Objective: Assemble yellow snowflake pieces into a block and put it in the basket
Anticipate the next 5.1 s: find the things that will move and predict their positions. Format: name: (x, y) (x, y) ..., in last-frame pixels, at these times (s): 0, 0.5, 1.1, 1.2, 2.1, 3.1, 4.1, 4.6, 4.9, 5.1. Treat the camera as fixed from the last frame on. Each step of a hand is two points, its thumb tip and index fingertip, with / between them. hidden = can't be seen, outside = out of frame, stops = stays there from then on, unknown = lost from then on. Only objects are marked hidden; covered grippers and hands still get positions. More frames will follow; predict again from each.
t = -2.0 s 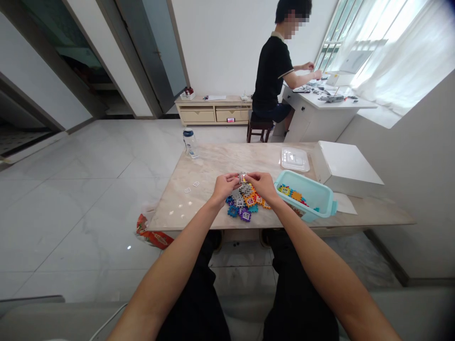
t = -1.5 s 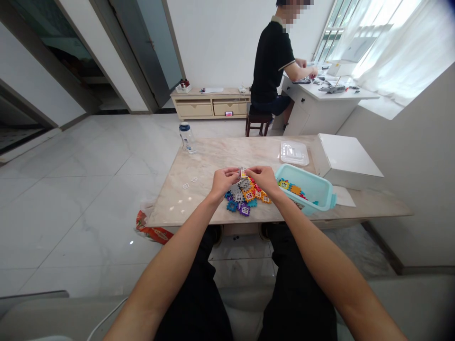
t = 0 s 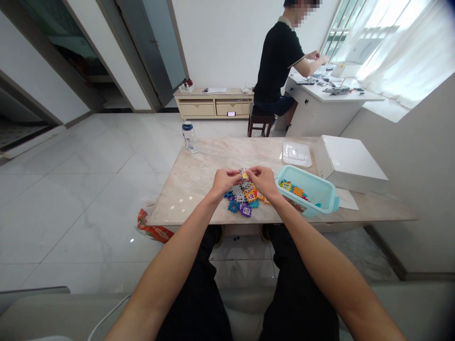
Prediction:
gray square snowflake piece: (244, 174) (244, 174) (245, 172) (244, 172) (246, 171) (244, 169) (235, 176) (218, 182) stops
left hand: (246, 178)/(242, 174) (246, 178)/(243, 173) (246, 177)/(243, 171) (247, 177)/(243, 171) (250, 177)/(248, 171) (246, 176)/(242, 171) (244, 182)/(239, 175) (246, 185)/(247, 184) (244, 186)/(245, 184) (242, 186)/(242, 186)
right hand: (246, 171)/(246, 173) (248, 171)/(247, 173) (246, 169)/(246, 171) (244, 170)/(246, 171) (245, 172)/(246, 171) (243, 169)/(243, 168) (310, 181)/(307, 180) unknown

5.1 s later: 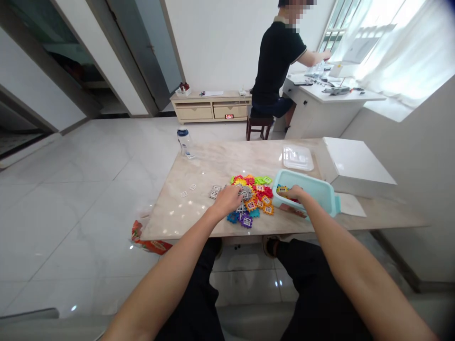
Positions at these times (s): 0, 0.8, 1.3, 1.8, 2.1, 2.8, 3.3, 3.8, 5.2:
light blue plastic basket: (306, 194) (301, 192) (309, 196) (321, 199) (315, 195) (314, 197) (314, 198) (314, 199) (310, 199)
left hand: (241, 196)/(242, 195) (271, 210)/(272, 194) (281, 194)/(277, 196) (287, 190)/(281, 187) stops
right hand: (277, 194)/(290, 192) (282, 196)/(282, 189) (287, 200)/(281, 192) (291, 193)/(286, 181) (295, 196)/(286, 191) (285, 209)/(286, 188) (282, 209)/(287, 196) (284, 213)/(286, 198) (283, 210)/(281, 204)

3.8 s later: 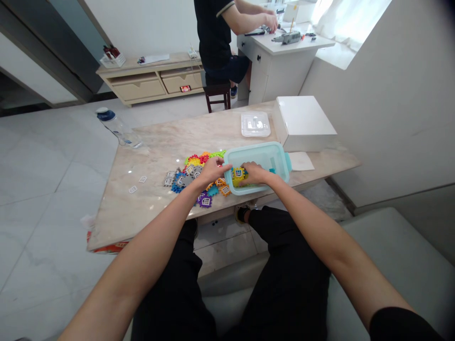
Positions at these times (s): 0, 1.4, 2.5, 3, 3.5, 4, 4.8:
bunch of yellow and blue snowflake pieces: (240, 175) (239, 177) (252, 139) (201, 150) (196, 169) (194, 175) (189, 180)
left hand: (234, 165)/(227, 165) (233, 165)/(229, 164) (217, 150)/(216, 150) (173, 163)/(174, 156) (169, 179)/(170, 172) (173, 180)/(177, 176) (191, 216)/(188, 212)
right hand: (240, 187)/(242, 171) (238, 183)/(237, 178) (246, 144)/(249, 141) (199, 154)/(204, 150) (192, 171)/(203, 167) (208, 166)/(209, 165) (211, 209)/(216, 201)

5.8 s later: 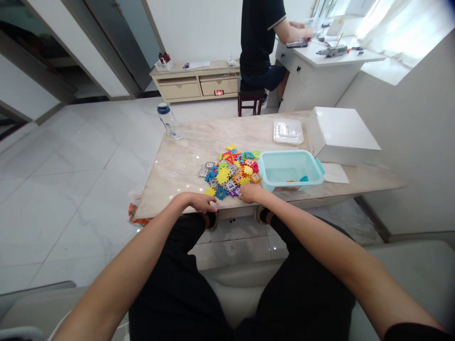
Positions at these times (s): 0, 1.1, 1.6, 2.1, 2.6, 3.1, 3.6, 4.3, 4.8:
bunch of red, teal and orange pieces: (301, 179) (301, 179) (291, 169) (285, 169) (284, 171) (280, 171) (281, 171) (283, 170) (282, 167)
right hand: (240, 199)/(244, 196) (307, 164)/(306, 170) (303, 169)/(300, 160) (292, 179)/(290, 169) (287, 176)/(288, 174) (283, 180)/(286, 176) (281, 183)/(287, 172) (277, 174)/(287, 171) (273, 170)/(293, 164)

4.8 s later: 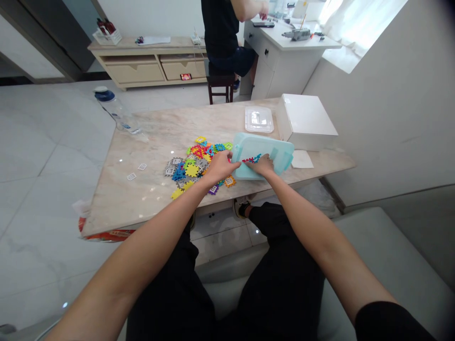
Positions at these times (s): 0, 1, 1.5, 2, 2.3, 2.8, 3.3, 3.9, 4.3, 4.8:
bunch of red, teal and orange pieces: (254, 159) (249, 162) (246, 171) (248, 171) (262, 157) (241, 142) (187, 158) (166, 180) (169, 185) (169, 185)
left hand: (240, 163)/(236, 162) (241, 160)/(238, 162) (243, 161)/(239, 162) (241, 160)/(240, 159) (243, 160)/(242, 161) (182, 138)/(182, 140) (165, 166)/(168, 167) (166, 185)/(165, 181) (159, 172)/(155, 167) (166, 175)/(168, 165)
right hand: (245, 163)/(264, 155) (247, 167)/(250, 166) (247, 172)/(249, 176) (244, 175)/(246, 176) (256, 150)/(257, 156) (242, 123)/(237, 136) (183, 145)/(186, 156) (173, 167)/(174, 168) (203, 141)/(205, 140) (188, 150)/(191, 151)

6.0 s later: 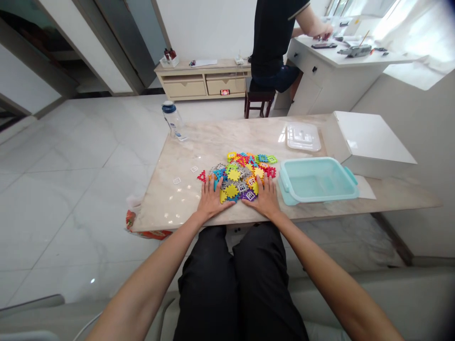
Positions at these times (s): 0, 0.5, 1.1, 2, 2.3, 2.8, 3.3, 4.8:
yellow square snowflake piece: (223, 196) (222, 188) (219, 201) (221, 204) (219, 204) (219, 199) (240, 196) hidden
yellow square snowflake piece: (232, 191) (231, 186) (233, 207) (233, 207) (233, 207) (233, 207) (233, 207) (237, 208)
left hand: (234, 201)/(222, 177) (233, 194)/(221, 170) (219, 207)/(221, 195) (217, 214)/(219, 199) (217, 213)/(218, 201) (217, 204)/(217, 198) (241, 200)/(239, 188) (231, 200)/(229, 192)
right hand: (243, 199)/(258, 176) (242, 187)/(260, 168) (254, 178)/(251, 174) (246, 206)/(238, 195) (250, 202)/(244, 196) (251, 201)/(248, 198) (239, 202)/(228, 189) (236, 214)/(240, 205)

